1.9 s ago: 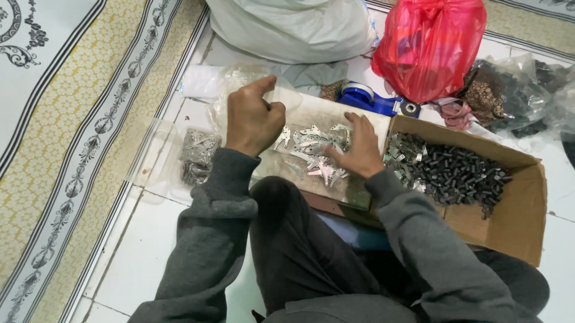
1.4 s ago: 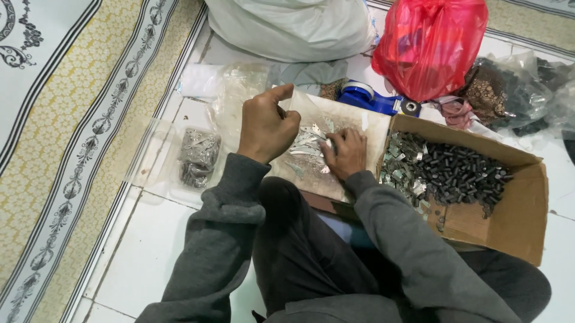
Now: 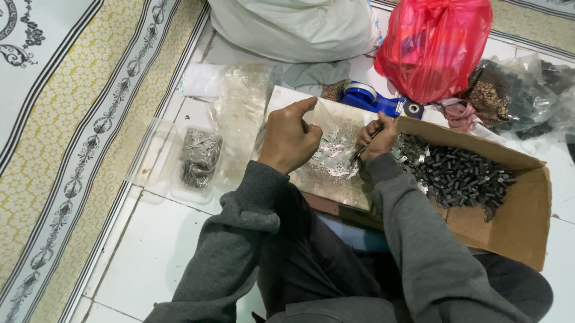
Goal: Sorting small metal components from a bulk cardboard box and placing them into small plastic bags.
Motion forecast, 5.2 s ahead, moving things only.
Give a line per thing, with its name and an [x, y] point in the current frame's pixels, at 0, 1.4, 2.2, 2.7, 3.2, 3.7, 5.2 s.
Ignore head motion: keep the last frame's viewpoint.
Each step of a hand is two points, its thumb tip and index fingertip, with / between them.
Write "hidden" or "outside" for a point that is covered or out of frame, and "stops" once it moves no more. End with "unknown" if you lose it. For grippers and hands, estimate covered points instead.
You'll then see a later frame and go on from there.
small clear plastic bag: [321, 121] [324, 126] [290, 109] [292, 110] [311, 114] [321, 117] [326, 123]
bunch of flat silver metal pieces: [367, 144] [345, 113] [322, 148] [315, 143] [323, 142] [362, 142] [344, 114]
left hand: [308, 128]/[313, 102] [322, 135]/[325, 104] [282, 113]/[285, 84] [280, 114]/[283, 83] [298, 123]/[303, 93] [308, 128]/[311, 99] [325, 136]/[325, 103]
right hand: [381, 113]/[380, 128] [372, 74]/[362, 99] [336, 133]/[346, 117] [308, 150]/[328, 122] [326, 134]/[333, 137] [378, 115]/[369, 132] [365, 94]/[355, 110]

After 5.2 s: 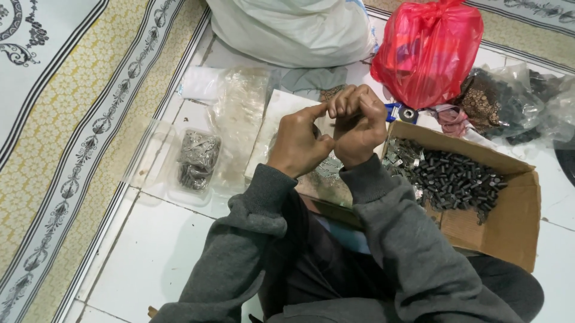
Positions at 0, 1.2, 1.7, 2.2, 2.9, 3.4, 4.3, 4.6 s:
small clear plastic bag: [326, 126] [275, 105] [310, 109] [315, 111] [322, 115] [324, 114] [328, 119] [328, 119]
bunch of flat silver metal pieces: [345, 117] [333, 147] [318, 154] [319, 152] [329, 160] [359, 139] [369, 136] [381, 121]
left hand: [326, 138]/[326, 106] [267, 101]/[268, 73] [300, 114]/[305, 88] [304, 118]/[309, 92] [308, 120]/[313, 94] [309, 121]/[315, 97] [312, 125]/[321, 101] [312, 128]/[321, 101]
right hand: [365, 98]/[356, 113] [291, 159]/[291, 148] [294, 174]/[313, 127] [318, 142]/[330, 141] [344, 120]/[345, 134] [367, 120]/[369, 128] [381, 113]/[380, 130] [428, 86]/[415, 108]

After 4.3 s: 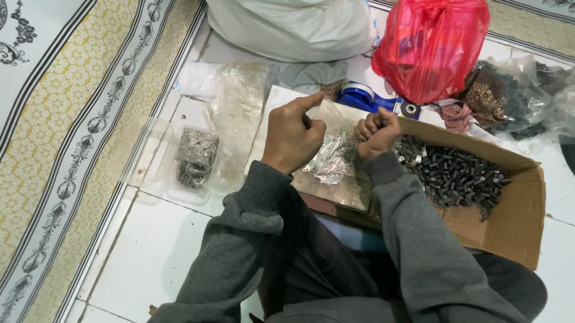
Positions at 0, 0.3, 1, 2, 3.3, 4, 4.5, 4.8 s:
small clear plastic bag: [327, 117] [327, 117] [325, 122] [261, 120] [324, 117] stops
bunch of flat silver metal pieces: [370, 133] [382, 118] [346, 107] [312, 144] [363, 137] [376, 103] [344, 106] [342, 106]
left hand: [311, 124]/[320, 98] [311, 126]/[320, 98] [320, 131]/[324, 99] [247, 94]/[249, 68] [310, 123]/[317, 95] [319, 129]/[325, 95] stops
right hand: [382, 109]/[381, 126] [431, 81]/[417, 104] [354, 78]/[355, 97] [297, 156]/[313, 125] [376, 111]/[360, 127] [406, 59]/[372, 89] [359, 73]/[353, 91] [363, 76]/[354, 90]

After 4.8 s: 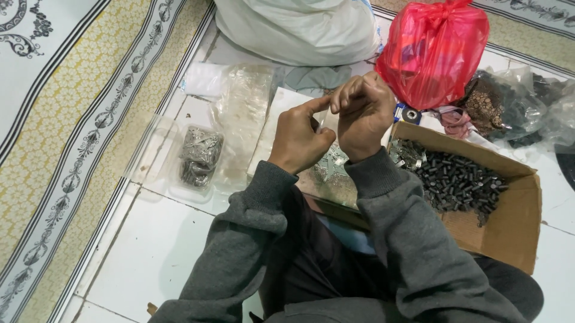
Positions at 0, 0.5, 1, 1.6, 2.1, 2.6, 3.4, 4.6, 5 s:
small clear plastic bag: [327, 121] [306, 108] [289, 117] [309, 112] [319, 115] [324, 117] [316, 118] [328, 118] [325, 119]
bunch of flat silver metal pieces: [349, 109] [320, 149] [328, 153] [329, 156] [359, 145] [370, 139] [336, 107] [329, 155] [327, 150]
left hand: [324, 133]/[328, 102] [296, 114]/[297, 83] [280, 111]/[281, 80] [297, 119]/[299, 89] [307, 123]/[310, 93] [311, 127]/[315, 97] stops
right hand: [370, 81]/[360, 95] [313, 166]/[331, 132] [312, 167]/[316, 144] [321, 159]/[330, 159] [369, 114]/[354, 132] [395, 110]/[369, 127] [366, 75]/[347, 93] [310, 167]/[347, 139] [319, 156]/[326, 139]

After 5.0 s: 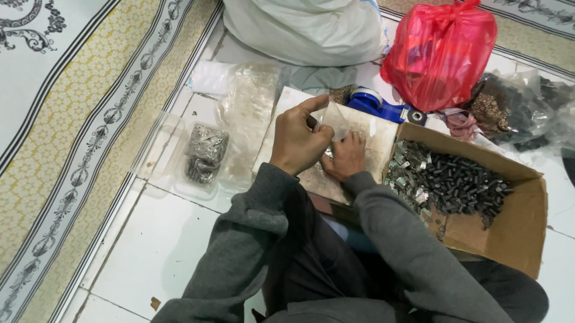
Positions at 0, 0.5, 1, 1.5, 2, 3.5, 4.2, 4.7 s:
bunch of flat silver metal pieces: [332, 151] [339, 150] [364, 135] [406, 104] [347, 113] hidden hidden hidden
right hand: [324, 157]/[331, 140] [328, 147]/[337, 151] [368, 111]/[356, 132] [441, 76]/[405, 100] [369, 76]/[355, 98] [322, 151]/[324, 153] [327, 170]/[330, 166] [330, 176]/[332, 172]

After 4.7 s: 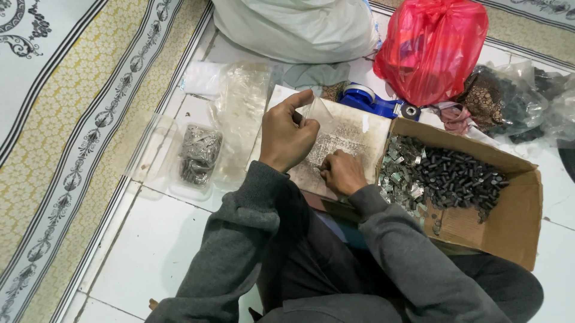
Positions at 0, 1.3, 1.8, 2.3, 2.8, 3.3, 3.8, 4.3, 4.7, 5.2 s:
small clear plastic bag: [318, 115] [321, 119] [321, 120] [321, 121] [321, 122] [318, 122] [312, 124] [313, 129] [322, 144] [327, 150]
left hand: [307, 126]/[310, 95] [309, 133]/[313, 102] [308, 135]/[312, 105] [309, 135]/[313, 105] [309, 136]/[312, 105] [308, 136]/[313, 103] [311, 132]/[311, 102] [306, 118]/[325, 94] [325, 136]/[315, 126] [317, 122]/[316, 124]
right hand: [323, 173]/[325, 169] [346, 172]/[338, 155] [346, 174]/[351, 159] [349, 165]/[353, 161] [347, 179]/[350, 172] [346, 177]/[348, 171] [315, 126]/[317, 116] [319, 117]/[325, 127] [336, 141]/[347, 138] [346, 148]/[354, 144]

